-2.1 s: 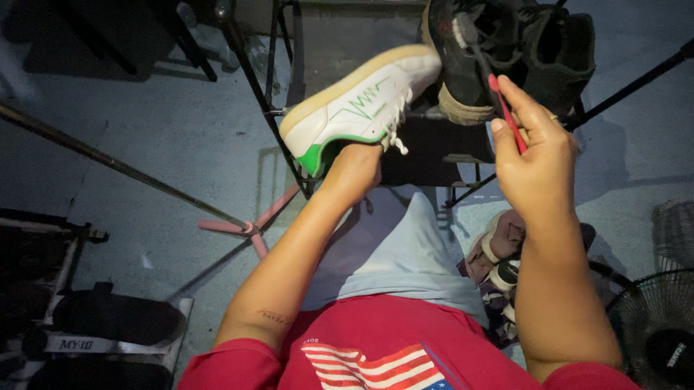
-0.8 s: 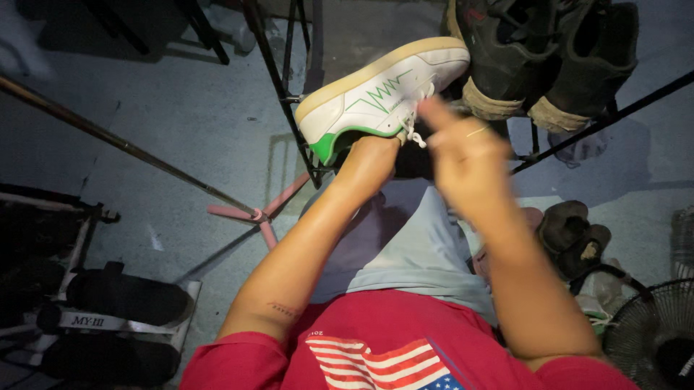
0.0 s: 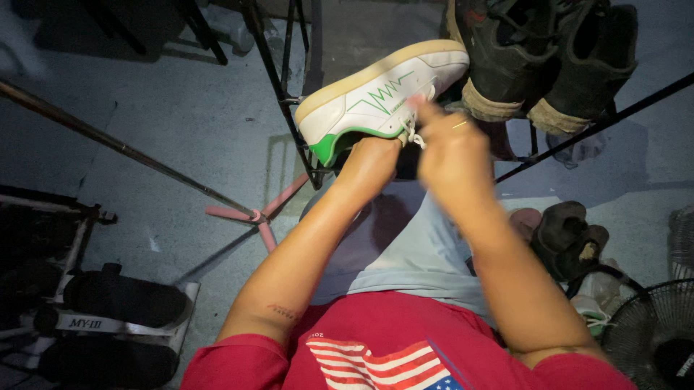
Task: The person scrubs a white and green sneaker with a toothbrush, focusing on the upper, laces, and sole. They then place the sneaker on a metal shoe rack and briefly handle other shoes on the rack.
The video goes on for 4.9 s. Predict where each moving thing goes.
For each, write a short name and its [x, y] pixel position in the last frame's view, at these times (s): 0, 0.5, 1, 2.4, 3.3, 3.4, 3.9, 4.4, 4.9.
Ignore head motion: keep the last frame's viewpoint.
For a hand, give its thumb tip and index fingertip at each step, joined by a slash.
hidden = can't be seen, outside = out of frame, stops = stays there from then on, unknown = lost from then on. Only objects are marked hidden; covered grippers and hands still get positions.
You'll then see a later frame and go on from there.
white and green sneaker: [380, 97] [380, 97] [378, 96] [416, 99] [392, 152] [398, 153] [412, 153] [401, 114] [383, 111]
black and red toothbrush: [412, 100] [418, 104] [492, 94] [477, 124] [442, 145] [449, 146] [445, 144] [504, 124] [429, 160]
left hand: [389, 155]/[396, 149] [389, 154]/[395, 148] [382, 157]/[395, 143] [363, 116]/[383, 109] [397, 192]/[405, 176] [394, 195]/[403, 176] [404, 167]/[408, 169] [385, 137]/[392, 120] [388, 142]/[382, 123]
right hand: [433, 133]/[415, 98] [441, 138]/[426, 109] [496, 125]/[501, 94] [461, 162]/[478, 140] [423, 178]/[424, 188] [426, 178]/[428, 189] [420, 177]/[422, 177] [518, 156]/[527, 130] [456, 179]/[450, 153]

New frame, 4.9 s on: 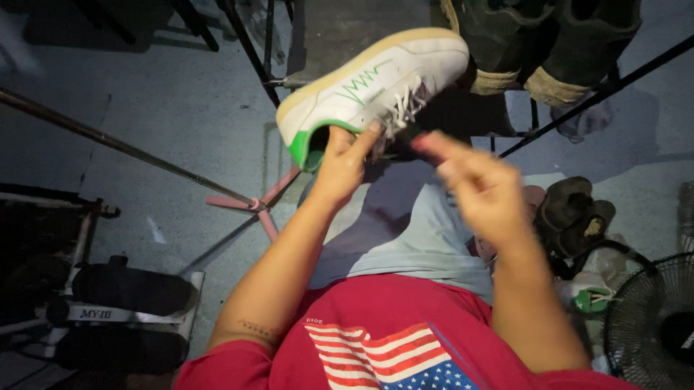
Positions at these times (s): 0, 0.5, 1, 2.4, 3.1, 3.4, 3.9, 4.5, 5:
white and green sneaker: [371, 92] [360, 77] [359, 77] [364, 78] [367, 79] stops
black and red toothbrush: [418, 141] [500, 87] [396, 110] [388, 137] [478, 84] [372, 119] [492, 65] [483, 76] [346, 141]
left hand: [377, 125]/[371, 105] [366, 101]/[354, 83] [371, 104]/[366, 98] [380, 110]/[376, 102] [384, 114]/[374, 108] [385, 122]/[373, 123] [390, 117]/[376, 122] [391, 118]/[376, 125] [391, 128]/[380, 127]
right hand: [447, 160]/[440, 132] [501, 122]/[509, 91] [419, 139]/[411, 117] [416, 155]/[409, 127] [477, 112]/[481, 82] [408, 156]/[389, 124] [496, 99]/[500, 66] [489, 103]/[490, 74] [387, 162]/[363, 132]

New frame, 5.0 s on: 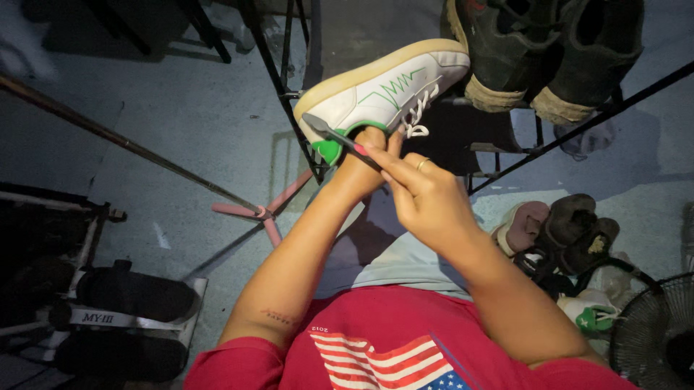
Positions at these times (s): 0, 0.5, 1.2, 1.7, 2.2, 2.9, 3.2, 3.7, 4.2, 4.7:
white and green sneaker: [381, 94] [373, 87] [374, 86] [395, 95] [384, 100] [390, 93] [388, 91] [393, 90] [384, 107] [392, 95]
black and red toothbrush: [359, 149] [502, 89] [385, 137] [516, 71] [419, 111] [496, 63] [484, 58] [432, 134] [425, 97] [484, 58]
left hand: [400, 138]/[389, 137] [387, 116]/[375, 106] [382, 113]/[377, 115] [360, 108]/[375, 102] [364, 113]/[378, 106] [339, 87]/[360, 79] [338, 87]/[359, 80] [344, 90]/[366, 84] [402, 158]/[396, 152] [352, 91]/[375, 89]
right hand: [398, 171]/[376, 141] [503, 119]/[509, 90] [416, 156]/[406, 126] [519, 110]/[527, 76] [441, 136]/[431, 109] [506, 94]/[508, 62] [497, 88]/[494, 56] [421, 161]/[425, 148] [413, 133]/[420, 131] [496, 91]/[498, 59]

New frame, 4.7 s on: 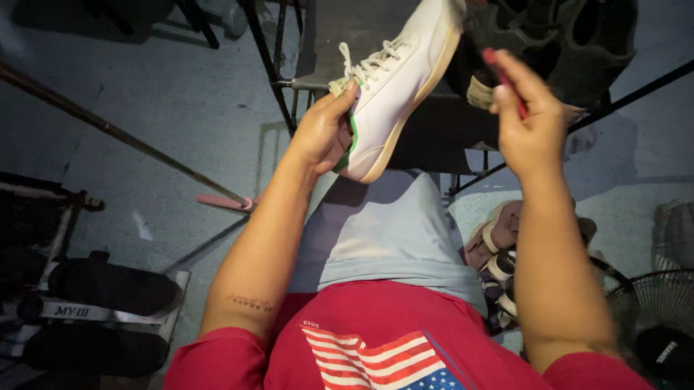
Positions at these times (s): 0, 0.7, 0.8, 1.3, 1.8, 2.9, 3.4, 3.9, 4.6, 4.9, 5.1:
white and green sneaker: [396, 89] [383, 90] [383, 90] [388, 87] [410, 25] [353, 35] [374, 19] stops
black and red toothbrush: [488, 56] [439, 108] [467, 70] [396, 198] [465, 169] [449, 164] [541, 149] [542, 224] [505, 242] [517, 195] [488, 171]
white and green sneaker: [574, 309] [574, 309] [574, 309] [574, 309] [574, 309] [574, 309] [574, 309] [574, 309] [547, 306] [586, 272] [602, 225]
left hand: [354, 84]/[377, 83] [339, 77]/[364, 74] [340, 77]/[366, 74] [350, 72]/[371, 69] [458, 9]/[458, 10] outside [504, 82]/[492, 63] [534, 239]/[521, 241] [507, 245]/[494, 249] [508, 212]/[499, 217] [480, 192]/[480, 199]
right hand: [499, 90]/[502, 58] [461, 129]/[449, 105] [483, 99]/[477, 71] [426, 204]/[407, 184] [477, 195]/[474, 169] [461, 189]/[457, 164] [538, 182]/[543, 157] [521, 257]/[529, 251] [538, 307]/[557, 305] [561, 306]/[580, 302] [549, 283]/[577, 279]

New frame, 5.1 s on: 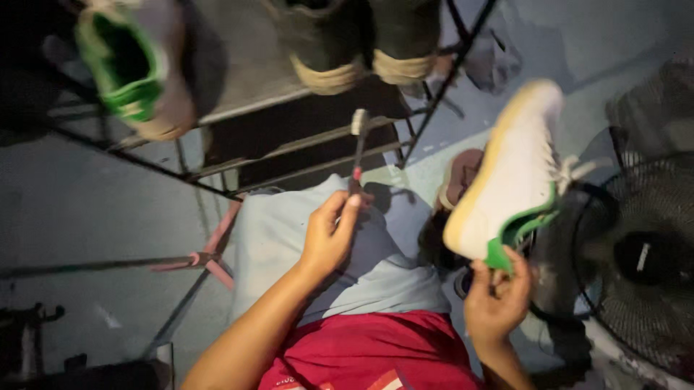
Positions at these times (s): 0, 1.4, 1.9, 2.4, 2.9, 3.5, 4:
white and green sneaker: [136, 60] [123, 38] [130, 106] stops
black and red toothbrush: [357, 172] [150, 54] [178, 87] [408, 209] [409, 216] [397, 197] [323, 156]
white and green sneaker: [507, 179] [191, 17] [194, 86] stops
black sneaker with white stripes: [491, 248] [491, 248] [491, 248] [491, 248] [493, 238] [488, 255] [369, 144]
left hand: [355, 200]/[364, 204] [149, 91]/[141, 82] [192, 113]/[182, 106] [401, 221]/[390, 221] [399, 230]/[388, 233] [388, 210]/[381, 216] [321, 176]/[333, 189]
right hand: [477, 261]/[502, 248] [191, 90]/[162, 58] [251, 103]/[214, 66] [493, 206]/[499, 192] [467, 252]/[480, 231] [472, 260]/[482, 253] [398, 200]/[396, 184]

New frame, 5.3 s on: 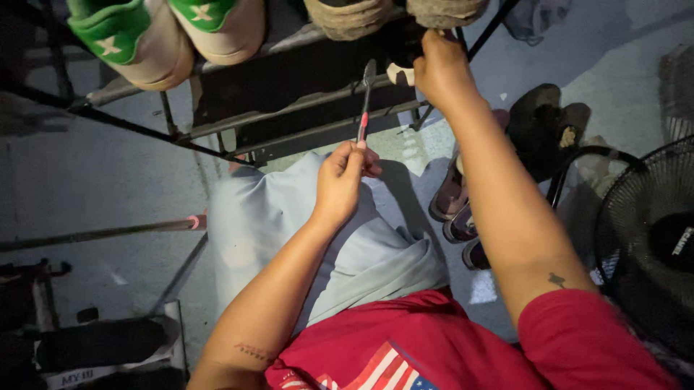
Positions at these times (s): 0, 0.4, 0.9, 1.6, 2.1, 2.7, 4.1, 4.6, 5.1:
black and red toothbrush: [364, 118] [415, 131] [437, 150] [432, 132] [298, 126] [311, 122] [421, 155] [425, 158] [405, 150]
black sneaker with white stripes: [503, 183] [503, 183] [496, 183] [506, 207] [357, 135] [348, 60] [345, 78] stops
pair of purple sneakers: [468, 236] [468, 236] [468, 236] [468, 236] [468, 236] [468, 236] [480, 230] [482, 250] [494, 245]
left hand: [361, 145]/[370, 162] [406, 156]/[400, 169] [427, 171]/[416, 177] [421, 156]/[414, 170] [307, 152]/[322, 169] [313, 148]/[328, 163] [412, 175]/[399, 182] [413, 177]/[402, 183] [395, 171]/[384, 178]
right hand: [420, 55]/[426, 45] [452, 133]/[458, 113] [482, 199]/[492, 177] [508, 218]/[510, 209] [411, 181]/[410, 165] [352, 57]/[362, 63] [456, 258]/[459, 254] [438, 273]/[446, 269] [473, 263]/[486, 252]

